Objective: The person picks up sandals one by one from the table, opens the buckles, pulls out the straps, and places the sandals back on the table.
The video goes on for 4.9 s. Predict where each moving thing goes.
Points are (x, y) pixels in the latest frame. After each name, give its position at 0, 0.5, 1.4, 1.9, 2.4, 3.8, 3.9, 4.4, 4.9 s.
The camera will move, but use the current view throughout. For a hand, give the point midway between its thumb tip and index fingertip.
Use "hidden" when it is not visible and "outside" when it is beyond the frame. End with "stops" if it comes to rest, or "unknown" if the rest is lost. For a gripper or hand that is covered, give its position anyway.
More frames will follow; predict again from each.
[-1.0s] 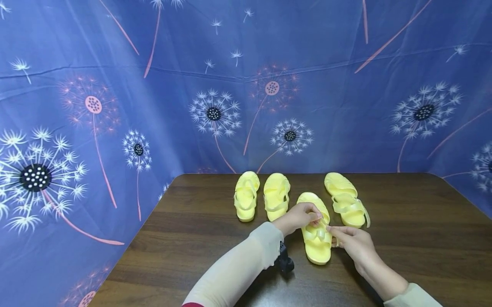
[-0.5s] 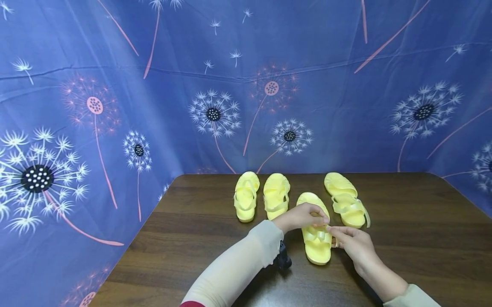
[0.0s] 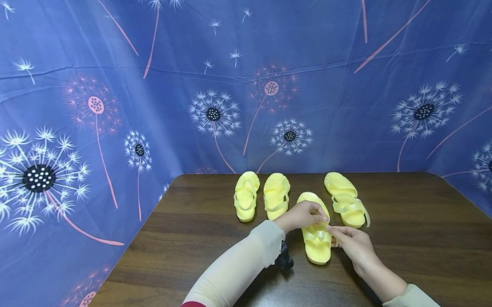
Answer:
left hand: (332, 223) (332, 222) (336, 226) (334, 226) (334, 224) (327, 224) (324, 224) (309, 215) (319, 209)

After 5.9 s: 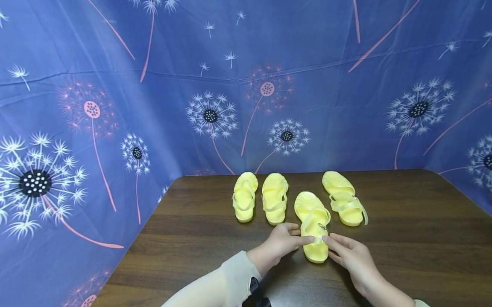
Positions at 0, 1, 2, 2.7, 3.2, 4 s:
yellow strappy sandal: (314, 227) (311, 221) (309, 209) (309, 202) (308, 201) (307, 198)
left hand: (312, 235) (315, 235) (312, 222) (311, 214) (311, 211) (309, 206)
right hand: (333, 239) (329, 235) (326, 222) (326, 215) (325, 211) (328, 208)

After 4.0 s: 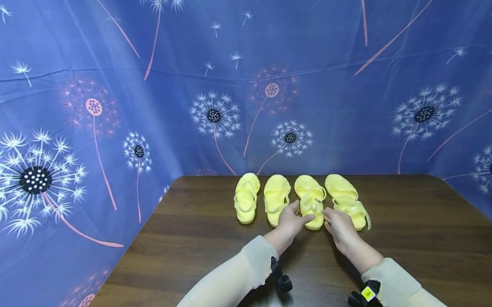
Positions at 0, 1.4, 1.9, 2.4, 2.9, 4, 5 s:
yellow strappy sandal: (347, 201) (347, 201) (347, 202) (346, 202) (347, 203) (351, 218) (356, 228)
left hand: (313, 209) (348, 203) (353, 208) (353, 212) (354, 215) (361, 233) (365, 245)
right hand: (332, 211) (374, 196) (373, 200) (368, 204) (368, 208) (374, 224) (381, 236)

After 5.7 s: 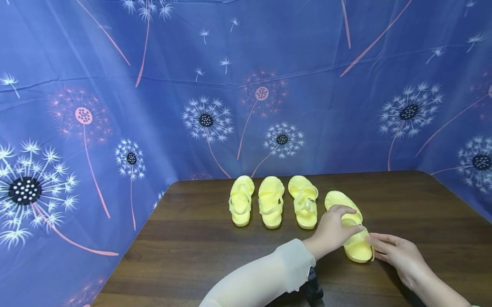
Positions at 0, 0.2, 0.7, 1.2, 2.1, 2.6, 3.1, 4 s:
left hand: (367, 221) (371, 226) (372, 232) stops

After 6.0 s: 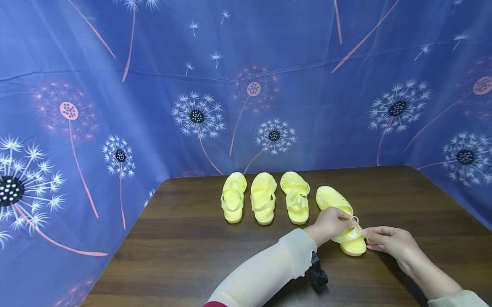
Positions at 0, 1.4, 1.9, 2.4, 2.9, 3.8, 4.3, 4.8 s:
left hand: (362, 226) (361, 225) (362, 227) (365, 222) (368, 220) (366, 219) (363, 218) (364, 211)
right hand: (370, 235) (368, 235) (365, 228) (367, 226) (364, 226) (360, 227) stops

